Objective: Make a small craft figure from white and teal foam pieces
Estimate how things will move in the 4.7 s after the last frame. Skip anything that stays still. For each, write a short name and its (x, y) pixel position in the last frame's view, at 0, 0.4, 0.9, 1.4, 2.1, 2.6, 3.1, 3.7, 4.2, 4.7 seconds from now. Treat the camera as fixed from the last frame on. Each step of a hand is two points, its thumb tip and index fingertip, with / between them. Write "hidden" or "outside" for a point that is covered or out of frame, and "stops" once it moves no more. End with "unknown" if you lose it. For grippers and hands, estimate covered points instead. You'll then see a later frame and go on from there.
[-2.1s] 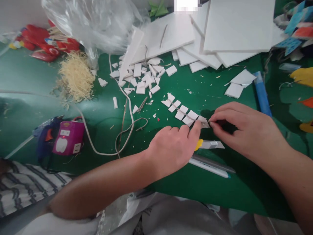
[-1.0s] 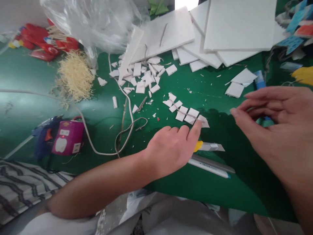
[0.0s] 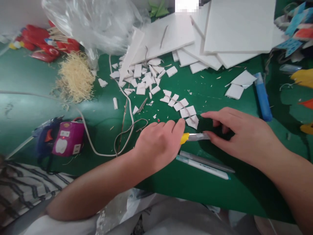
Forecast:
yellow utility knife: (184, 138) (170, 127) (176, 132) (178, 132) (179, 131) (122, 141) (124, 139) (156, 133) (175, 130) hidden
left hand: (175, 132)/(178, 123) (169, 127)/(162, 131) (173, 131)/(164, 139) (172, 131)/(164, 142) (172, 131)/(165, 145) (165, 132)/(168, 148) (171, 130)/(171, 148) (165, 131)/(170, 140) (163, 127)/(160, 126) unknown
right hand: (208, 129)/(201, 119) (200, 127)/(196, 119) (198, 127)/(197, 124) (196, 128)/(194, 121) (194, 128)/(194, 122) stops

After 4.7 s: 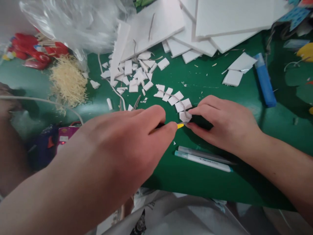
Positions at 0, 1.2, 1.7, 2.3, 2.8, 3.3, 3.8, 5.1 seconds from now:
yellow utility knife: hidden (169, 131) (164, 132) (157, 133) (163, 131) (166, 131) (171, 132) (169, 131)
segmented white and teal foam figure: (177, 99) (177, 100) (177, 100) (183, 98) (186, 98) stops
right hand: (189, 121)/(190, 116) (189, 121)/(192, 117) (187, 122)/(191, 117) (189, 119)/(194, 119) (188, 118)/(196, 118) (188, 118)/(196, 121) stops

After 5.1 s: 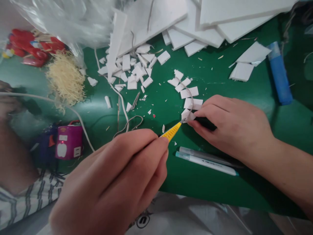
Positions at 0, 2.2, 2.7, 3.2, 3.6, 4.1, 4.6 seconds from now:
yellow utility knife: (169, 134) (138, 122) (134, 119) (147, 118) (152, 114) (155, 113) (157, 113)
segmented white and teal foam figure: (189, 95) (189, 96) (193, 92) (217, 95) (219, 96) (216, 97) (211, 96)
left hand: (155, 143)/(163, 141) (140, 132)/(144, 125) (124, 125)/(109, 108) (130, 121)/(138, 115) (143, 120)/(144, 112) (144, 121)/(147, 112) (147, 122)/(149, 114)
right hand: (190, 118)/(200, 120) (191, 122)/(196, 118) (190, 119)/(177, 115) (225, 91)/(221, 75) (235, 88)/(219, 78) (233, 92)/(215, 79) (230, 91)/(217, 76)

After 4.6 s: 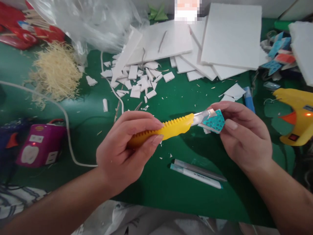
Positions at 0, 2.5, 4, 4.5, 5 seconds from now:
yellow utility knife: (170, 129) (172, 134) (174, 138) stops
segmented white and teal foam figure: (212, 121) (213, 122) (208, 126) stops
left hand: (157, 134)/(165, 129) (157, 143)/(162, 136) (163, 143)/(170, 144) (164, 143)/(171, 145) (163, 140)/(170, 143)
right hand: (226, 120)/(218, 107) (216, 122)/(221, 110) (213, 125)/(214, 123) (213, 125)/(212, 123) (212, 126)/(211, 125)

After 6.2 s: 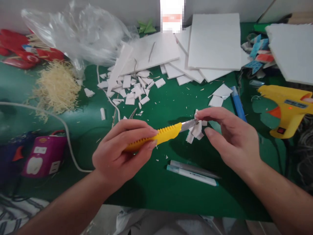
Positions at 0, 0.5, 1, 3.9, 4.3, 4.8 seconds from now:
yellow utility knife: (160, 135) (161, 138) (161, 141) hidden (164, 139) (171, 138)
segmented white and teal foam figure: (196, 127) (198, 125) (201, 123) (208, 123) stops
right hand: (202, 128)/(197, 117) (197, 130)/(198, 120) (195, 124)/(202, 115) (214, 127)/(221, 117) (214, 125)/(216, 114) (216, 122)/(215, 115)

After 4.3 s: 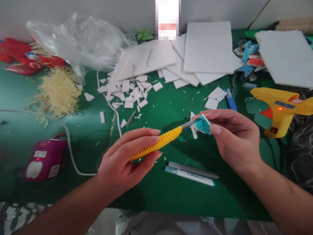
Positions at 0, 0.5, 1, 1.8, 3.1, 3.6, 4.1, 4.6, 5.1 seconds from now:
yellow utility knife: (161, 140) (167, 139) (162, 141) (165, 140) (167, 144) (167, 143) (166, 145) (164, 143) (165, 143)
left hand: (156, 148)/(160, 140) (155, 149)/(161, 152) (155, 150)/(168, 133) (162, 146)/(169, 130) (160, 154)/(173, 137) (160, 154)/(173, 137) (163, 155)/(176, 137) (162, 153)/(170, 134) (162, 152)/(170, 135)
right hand: (207, 126)/(209, 116) (209, 123)/(207, 116) (202, 125)/(210, 117) (203, 125)/(212, 117) (214, 121)/(211, 112) (209, 125)/(208, 115) (202, 127)/(205, 117) (202, 125)/(207, 115) (207, 122)/(207, 113)

